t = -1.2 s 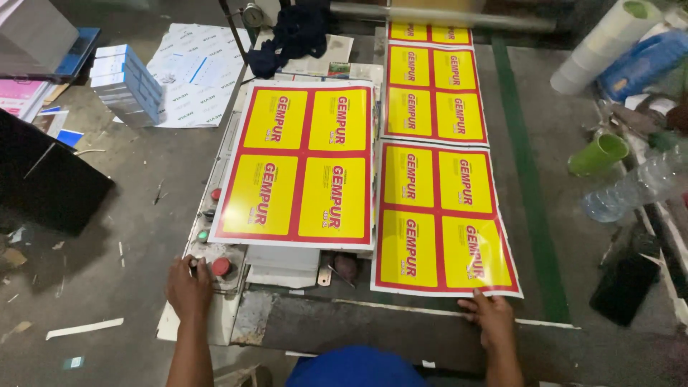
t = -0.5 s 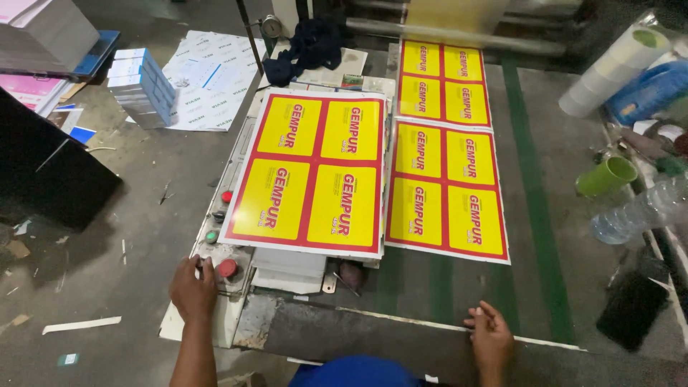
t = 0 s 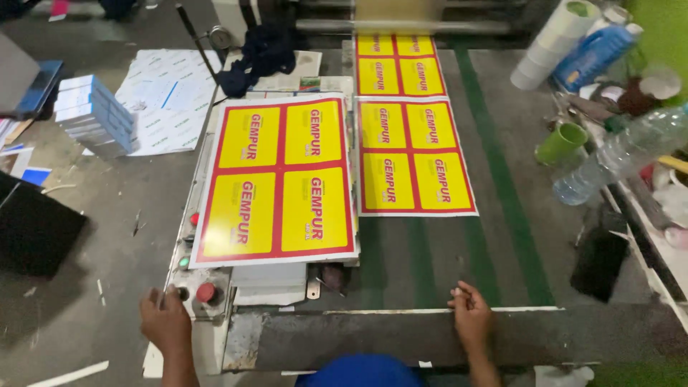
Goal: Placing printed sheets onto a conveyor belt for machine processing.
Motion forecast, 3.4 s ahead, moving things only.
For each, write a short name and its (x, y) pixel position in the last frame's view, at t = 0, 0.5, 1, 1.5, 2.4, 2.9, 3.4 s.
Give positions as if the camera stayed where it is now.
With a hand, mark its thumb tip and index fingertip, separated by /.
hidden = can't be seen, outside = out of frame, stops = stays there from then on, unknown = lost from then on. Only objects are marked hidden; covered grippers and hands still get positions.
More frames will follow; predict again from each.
stack of yellow and red GEMPUR printed sheets: (281, 169) (282, 169) (285, 168) (283, 167) (286, 168) (292, 161) (296, 164)
left hand: (175, 286)/(162, 288) (216, 233)/(202, 231) (227, 233)/(209, 238) (229, 235)/(205, 240) (233, 236)/(207, 242) (234, 233)/(201, 224) (229, 235)/(206, 234)
right hand: (457, 290)/(458, 283) (390, 250)/(393, 236) (352, 237)/(359, 222) (351, 241)/(361, 223) (357, 237)/(362, 222) (358, 230)/(367, 219) (362, 231)/(374, 219)

